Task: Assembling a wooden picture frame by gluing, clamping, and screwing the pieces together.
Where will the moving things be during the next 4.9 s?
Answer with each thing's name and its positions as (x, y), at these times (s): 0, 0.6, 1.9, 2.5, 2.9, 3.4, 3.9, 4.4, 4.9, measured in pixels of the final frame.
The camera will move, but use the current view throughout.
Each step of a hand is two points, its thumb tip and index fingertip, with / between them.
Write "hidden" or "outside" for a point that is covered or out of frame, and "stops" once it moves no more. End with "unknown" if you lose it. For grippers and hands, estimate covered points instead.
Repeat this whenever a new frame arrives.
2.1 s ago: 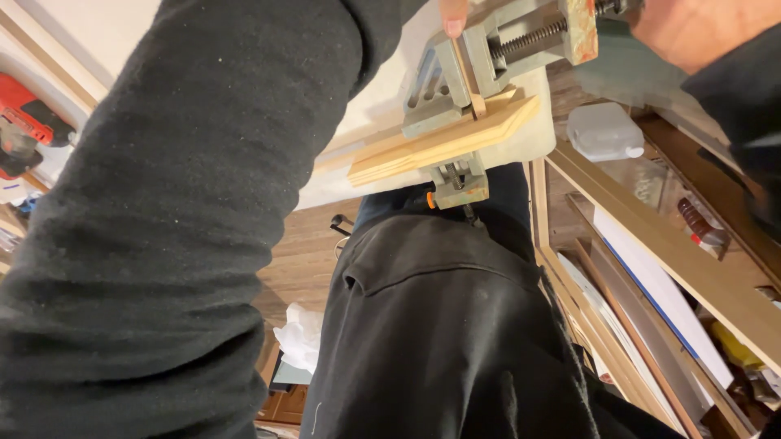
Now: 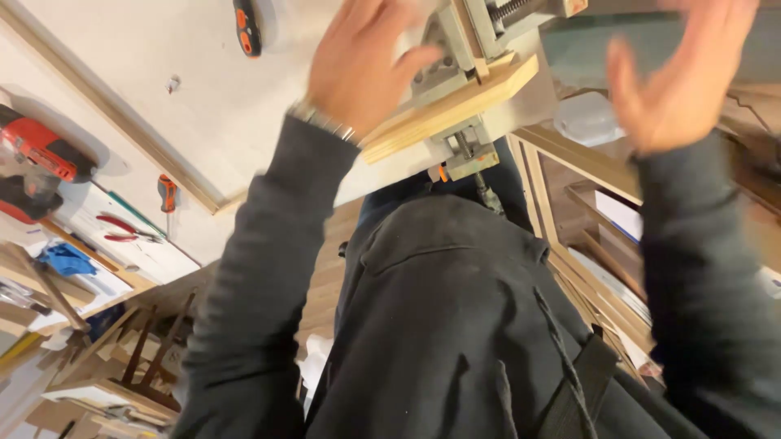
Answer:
white glue bottle with brown nozzle: hidden hidden hidden hidden hidden outside (512, 213) (603, 77) (704, 79)
grey corner clamp with black screw handles: (470, 67) (453, 88) (461, 64) (453, 47) (482, 82) stops
thin wooden picture frame: (232, 202) (216, 225) (241, 199) (300, 170) stops
left hand: (440, 67)/(412, 43) (345, 145)/(341, 155) (348, 140)/(339, 155) outside unknown

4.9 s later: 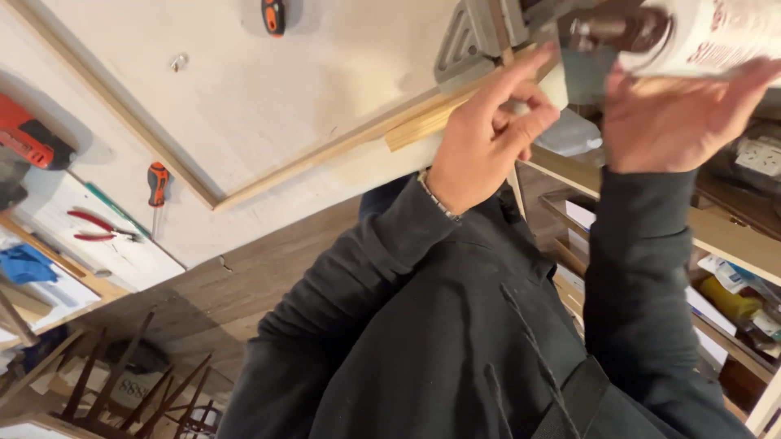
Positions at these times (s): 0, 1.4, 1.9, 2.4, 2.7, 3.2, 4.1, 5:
white glue bottle with brown nozzle: (702, 33) hidden hidden (542, 58) (524, 60) (516, 64) (530, 64) (565, 54)
thin wooden picture frame: (305, 160) (305, 160) (290, 166) (285, 169) stops
left hand: (551, 116)/(550, 54) (437, 134)/(431, 135) (408, 97)/(403, 94) (419, 93)/(416, 96) stops

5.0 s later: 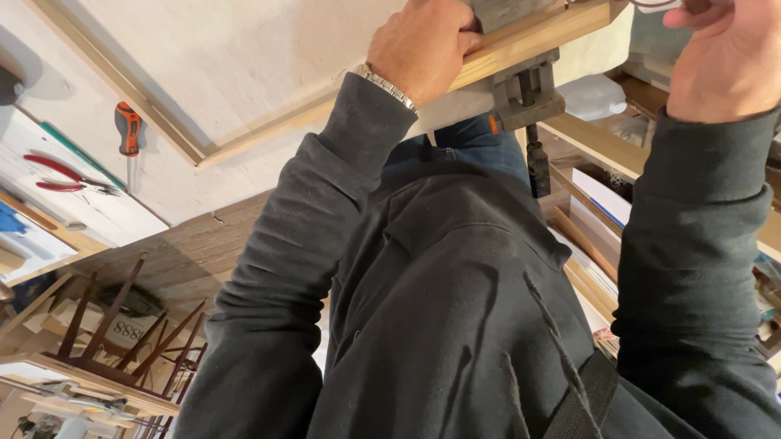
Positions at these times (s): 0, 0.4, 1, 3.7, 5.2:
thin wooden picture frame: (290, 122) (291, 122) (291, 123) (295, 131) (337, 32)
left hand: (478, 36)/(470, 37) (479, 38)/(472, 38) (479, 40)/(472, 40) (471, 70)/(463, 49) unknown

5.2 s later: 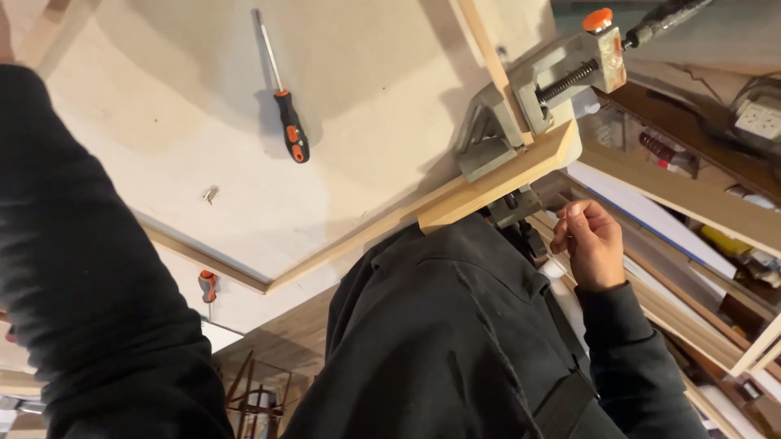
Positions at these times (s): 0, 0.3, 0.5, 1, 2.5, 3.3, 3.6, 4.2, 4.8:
grey corner clamp with black screw handles: (510, 132) (510, 132) (510, 132) (493, 125) stops
thin wooden picture frame: (348, 241) (348, 241) (348, 241) (320, 249) (317, 253) (306, 266) (300, 273) (294, 278) (291, 284)
right hand: (574, 208)/(567, 216) (573, 194)/(571, 200) (548, 207)/(546, 205) (522, 223)/(520, 218) (515, 222)/(509, 217) (508, 212)/(523, 211) (506, 219)/(529, 207) (494, 202)/(530, 165) (496, 192)/(528, 160)

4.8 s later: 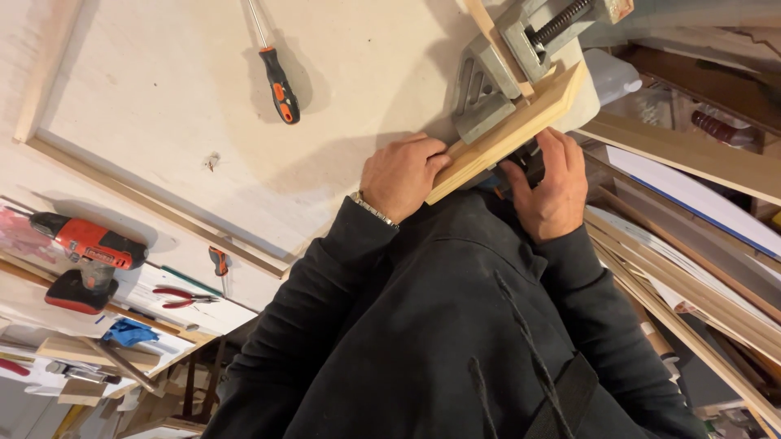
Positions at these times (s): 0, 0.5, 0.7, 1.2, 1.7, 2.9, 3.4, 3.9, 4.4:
grey corner clamp with black screw handles: (503, 93) (502, 95) (503, 95) (505, 81) (526, 94) (517, 129) (520, 121) (510, 116) (528, 122)
pine block with angled end: (506, 135) (506, 135) (506, 135) (506, 135) (509, 124) (467, 147) stops
thin wooden picture frame: (297, 261) (292, 265) (288, 264) (285, 281) (291, 275) (297, 263) (296, 267) stops
left hand: (447, 156)/(442, 155) (447, 155)/(440, 157) (448, 155)/(440, 157) (456, 156)/(448, 156) (464, 149)/(458, 142) stops
right hand: (506, 167)/(539, 129) (506, 166)/(533, 127) (509, 173)/(536, 133) (547, 221)/(558, 197) (503, 178)/(615, 116) (571, 106)/(584, 110) (645, 105)/(644, 117) (628, 86)/(633, 92) (564, 213)/(554, 196)

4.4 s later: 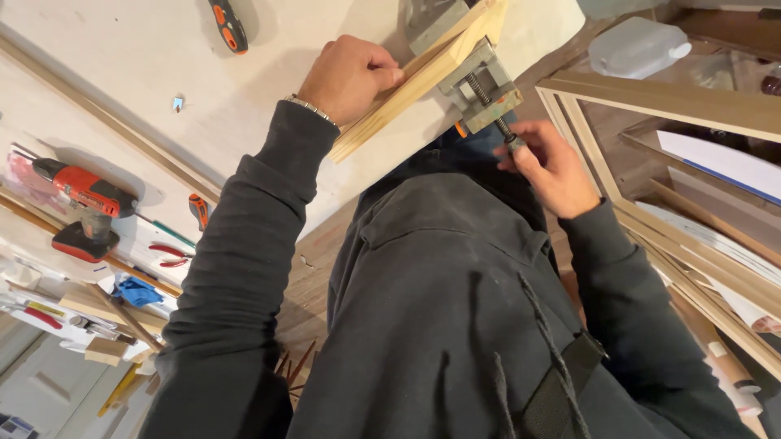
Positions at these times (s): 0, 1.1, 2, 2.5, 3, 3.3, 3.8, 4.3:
grey corner clamp with black screw handles: (454, 34) (450, 24) (429, 5) stops
left hand: (396, 74)/(394, 70) (390, 66)/(386, 65) (387, 74)/(383, 72) (383, 73)/(380, 70) (381, 75)/(377, 73) (380, 75)/(377, 73) (378, 79)/(375, 74) (375, 78)/(372, 78)
right hand: (519, 149)/(512, 133) (488, 137)/(515, 125) (504, 23)/(542, 13) (521, 12)/outside (522, 26)/outside (538, 7)/outside (536, 38)/(509, 15) (525, 10)/(535, 25)

